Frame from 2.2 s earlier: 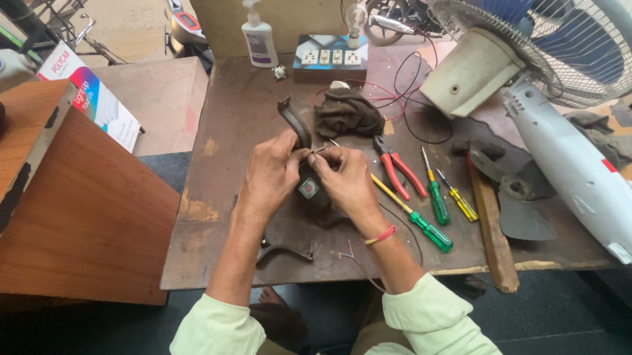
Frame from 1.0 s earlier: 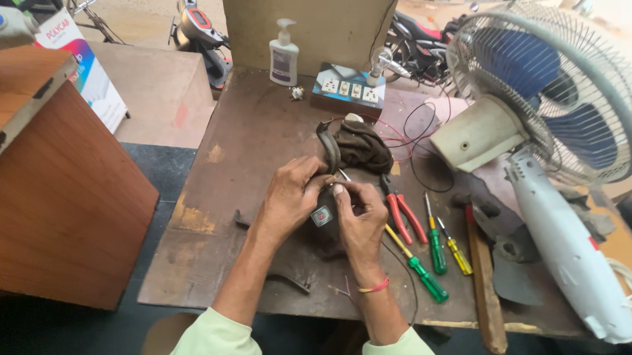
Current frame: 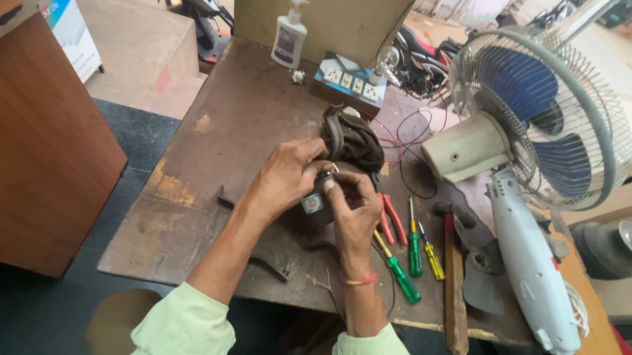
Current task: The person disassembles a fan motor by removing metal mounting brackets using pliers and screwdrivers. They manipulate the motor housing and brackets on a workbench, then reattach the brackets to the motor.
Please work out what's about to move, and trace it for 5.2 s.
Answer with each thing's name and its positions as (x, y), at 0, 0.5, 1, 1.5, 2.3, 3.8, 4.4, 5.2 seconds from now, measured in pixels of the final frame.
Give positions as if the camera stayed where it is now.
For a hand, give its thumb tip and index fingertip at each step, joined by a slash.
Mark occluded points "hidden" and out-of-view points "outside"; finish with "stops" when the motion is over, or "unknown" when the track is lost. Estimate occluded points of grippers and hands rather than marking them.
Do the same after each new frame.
dark cylindrical fan motor: (315, 202) (319, 205) (326, 205) (328, 204) (335, 193) (327, 174) stops
curved metal mounting bracket: (334, 132) (336, 135) (341, 136) (337, 131) (346, 143) (218, 210) (233, 208) (245, 212)
left hand: (325, 165)/(317, 156) (328, 163)/(323, 159) (336, 164)/(328, 159) (336, 161)/(327, 157) (339, 172)/(345, 162) (234, 222)/(231, 222) (254, 225)/(249, 229) (259, 230)/(252, 235)
right hand: (330, 181)/(334, 178) (335, 177)/(340, 177) (337, 181)/(346, 176) (346, 180)/(353, 175) (343, 178)/(349, 170) (267, 227)/(271, 217) (283, 236)/(286, 226) (288, 226)/(285, 216)

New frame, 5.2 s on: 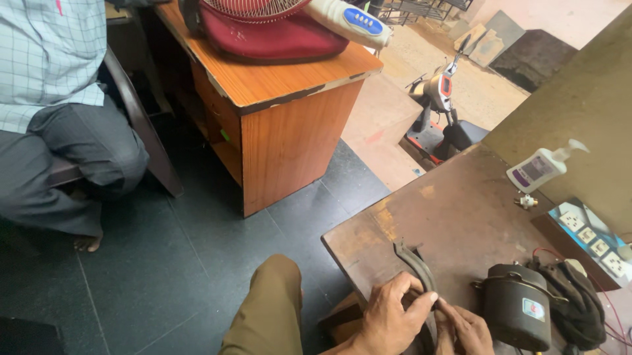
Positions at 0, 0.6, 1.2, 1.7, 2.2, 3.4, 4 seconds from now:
curved metal mounting bracket: (419, 269) (423, 273) (415, 279) (422, 289) (418, 282) (417, 239) (401, 261)
curved metal mounting bracket: (427, 264) (427, 264) (427, 264) (427, 264) (427, 264) (427, 264) (418, 303)
curved metal mounting bracket: outside outside outside outside outside outside (445, 290)
left hand: (434, 294)/(423, 293) (440, 299)/(430, 294) (434, 311)/(426, 305) (436, 319)/(429, 313) (431, 312)/(422, 308) (401, 249)/(427, 232) (384, 270)/(393, 251)
right hand: (439, 308)/(444, 298) (450, 314)/(458, 305) (439, 322)/(450, 316) (454, 339)/(456, 332) outside/(461, 332) outside (435, 318)/(447, 308)

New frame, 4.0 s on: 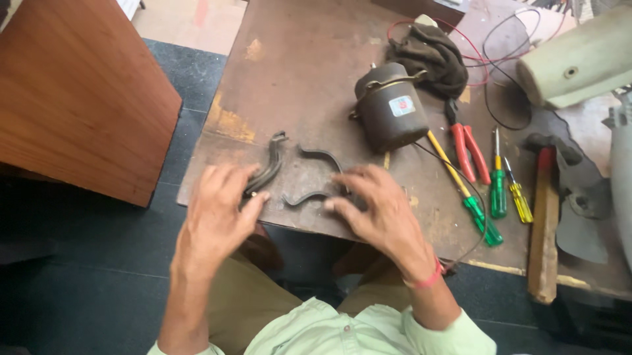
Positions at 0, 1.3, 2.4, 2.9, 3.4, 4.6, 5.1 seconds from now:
curved metal mounting bracket: (271, 168) (278, 142) hidden hidden hidden (274, 130) (274, 130)
curved metal mounting bracket: (311, 195) (273, 149) hidden hidden hidden (283, 140) (283, 140)
curved metal mounting bracket: (329, 160) (296, 148) hidden hidden hidden (304, 143) (304, 143)
left hand: (262, 190)/(255, 165) (272, 166)/(267, 135) (245, 162)/(233, 142) unknown
right hand: (333, 196)/(338, 177) (335, 207)/(333, 191) (474, 279)/(474, 257) (484, 256)/(482, 250) (429, 249)/(437, 242) (607, 91)/outside (391, 153)/(421, 126)

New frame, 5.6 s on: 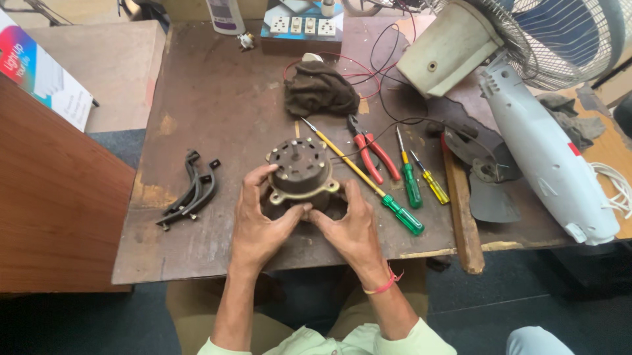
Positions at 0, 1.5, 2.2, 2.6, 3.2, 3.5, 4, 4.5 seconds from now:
dark cylindrical fan motor: (301, 176) (280, 205) (278, 217) (287, 220) (272, 213) (268, 216) (280, 181) (280, 180)
left hand: (306, 210)/(273, 168) (284, 228)/(248, 166) (251, 222)/(244, 184) (253, 223)/(257, 183) (216, 205)/(251, 190) (218, 209)/(252, 191) (247, 202)/(300, 189) (294, 224)/(242, 157)
right hand: (306, 212)/(329, 184) (310, 236)/(319, 180) (306, 259)/(322, 183) (309, 263)/(323, 193) (300, 260)/(314, 190) (278, 253)/(302, 182) (277, 212)/(305, 144) (282, 219)/(314, 149)

